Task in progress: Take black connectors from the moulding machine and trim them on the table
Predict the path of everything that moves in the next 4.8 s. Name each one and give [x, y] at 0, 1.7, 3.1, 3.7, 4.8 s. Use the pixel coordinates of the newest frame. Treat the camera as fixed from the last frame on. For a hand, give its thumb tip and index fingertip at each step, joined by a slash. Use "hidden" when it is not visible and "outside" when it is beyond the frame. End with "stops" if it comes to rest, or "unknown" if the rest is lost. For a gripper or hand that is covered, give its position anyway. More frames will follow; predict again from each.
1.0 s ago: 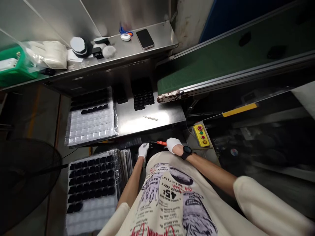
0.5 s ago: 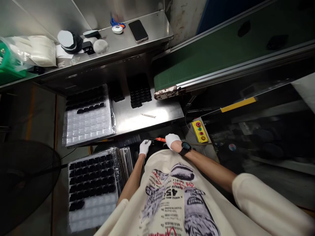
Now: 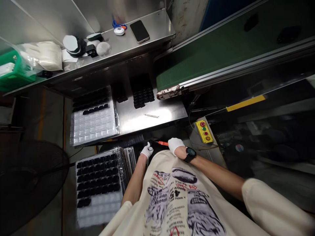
orange air blow gun: [163, 143] [163, 146] [163, 144] [163, 146] [167, 98]
black connector: [151, 145] [149, 152] [150, 150] [147, 147] [104, 134]
left hand: [149, 141]/[150, 141] [149, 148]/[148, 150] [148, 146]/[149, 149] [148, 141]/[146, 146] [106, 121]/[120, 135]
right hand: [170, 148]/[171, 147] [170, 149]/[171, 148] [170, 147]/[172, 146] [170, 147]/[172, 147] [171, 122]/[171, 124]

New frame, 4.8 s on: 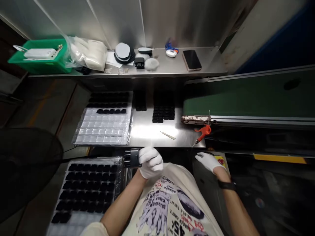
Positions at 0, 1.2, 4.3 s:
black connector: [133, 158] [176, 152] hidden
left hand: [142, 146]/[147, 161] [167, 135]/[168, 144] unknown
right hand: [196, 154]/[195, 156] [170, 160]/[171, 140] outside/[310, 227]

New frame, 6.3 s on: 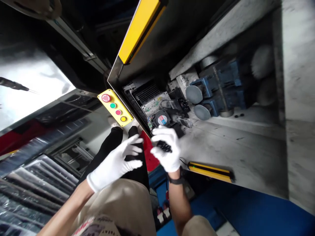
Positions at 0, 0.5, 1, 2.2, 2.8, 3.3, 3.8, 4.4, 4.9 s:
black connector: [164, 146] [125, 154] [117, 153] [103, 142] [93, 142] [92, 147] [94, 147] [113, 147] [109, 143]
black connector: [184, 105] [182, 103] [186, 104] [185, 103] [184, 102] [184, 101] [184, 102] [187, 103] [193, 101]
left hand: [141, 159]/[139, 141] [135, 160]/[135, 151] [130, 159]/[130, 151] [119, 152]/[120, 142] [112, 154]/[116, 143] [118, 158]/[121, 147] [120, 156]/[123, 146] [131, 155]/[132, 145] [127, 150]/[128, 141]
right hand: [155, 146]/[155, 137] [177, 101]/[184, 99] [179, 92]/[179, 98] [178, 92]/[178, 99] [177, 91]/[178, 98] [175, 90]/[176, 97] [176, 91]/[178, 98] [178, 92]/[178, 98] [183, 90]/[184, 96]

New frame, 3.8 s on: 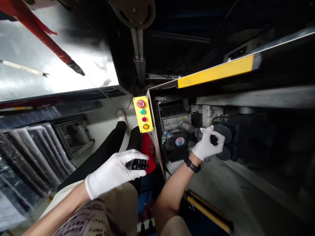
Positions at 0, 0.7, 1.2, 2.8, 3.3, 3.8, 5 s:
black connector: [138, 165] [150, 168] [146, 161] outside stops
black connector: [214, 140] [217, 141] [225, 144] outside stops
black connector: hidden hidden hidden outside outside [210, 153] [210, 146]
black connector: hidden hidden hidden outside [4, 64] [67, 105] [138, 147]
left hand: [147, 173]/[149, 162] [154, 174]/[156, 164] [151, 168]/[153, 157] outside unknown
right hand: [212, 128]/[210, 134] [213, 129]/[210, 134] [220, 131]/[218, 137] outside outside [208, 155]/[211, 152] [205, 147]/[205, 150]

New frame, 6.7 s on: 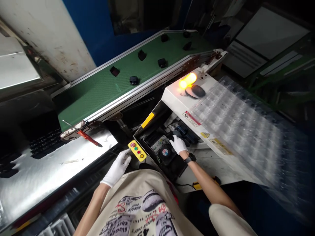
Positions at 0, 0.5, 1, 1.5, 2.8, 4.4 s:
left hand: [131, 157]/[131, 150] [132, 159]/[133, 152] [129, 160]/[130, 154] [126, 162]/[128, 155] [122, 158]/[123, 151] [117, 156]/[117, 149]

